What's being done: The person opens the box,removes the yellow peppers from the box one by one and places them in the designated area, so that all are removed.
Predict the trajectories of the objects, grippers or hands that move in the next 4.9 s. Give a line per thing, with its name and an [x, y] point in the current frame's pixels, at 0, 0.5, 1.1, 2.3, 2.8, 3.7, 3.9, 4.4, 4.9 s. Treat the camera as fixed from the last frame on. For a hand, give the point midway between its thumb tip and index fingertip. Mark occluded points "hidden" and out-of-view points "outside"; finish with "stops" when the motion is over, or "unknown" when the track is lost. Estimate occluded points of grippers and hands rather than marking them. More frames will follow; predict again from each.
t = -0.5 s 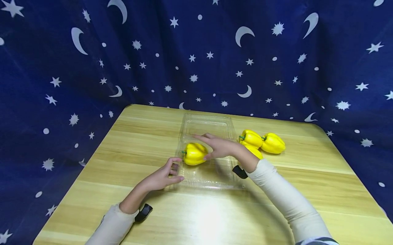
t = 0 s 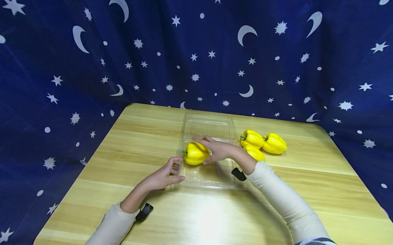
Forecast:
yellow bell pepper: [197, 154] [196, 156] [196, 157] [213, 146] [230, 140] [277, 144] [280, 150] [282, 157] [280, 159]
right hand: [202, 152] [201, 156] [201, 156] [219, 144] [236, 138] [286, 144] [289, 149] [290, 157] [289, 159]

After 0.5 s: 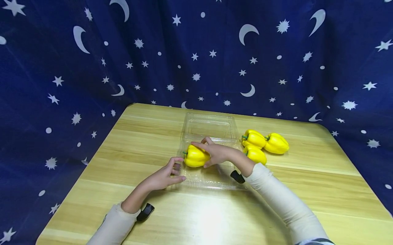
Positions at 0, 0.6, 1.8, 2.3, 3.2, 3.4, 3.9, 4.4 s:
yellow bell pepper: [197, 156] [197, 157] [214, 146] [232, 140] [279, 144] [282, 150] [284, 157] [282, 159]
right hand: [202, 156] [202, 156] [220, 144] [238, 139] [288, 144] [291, 150] [292, 157] [291, 160]

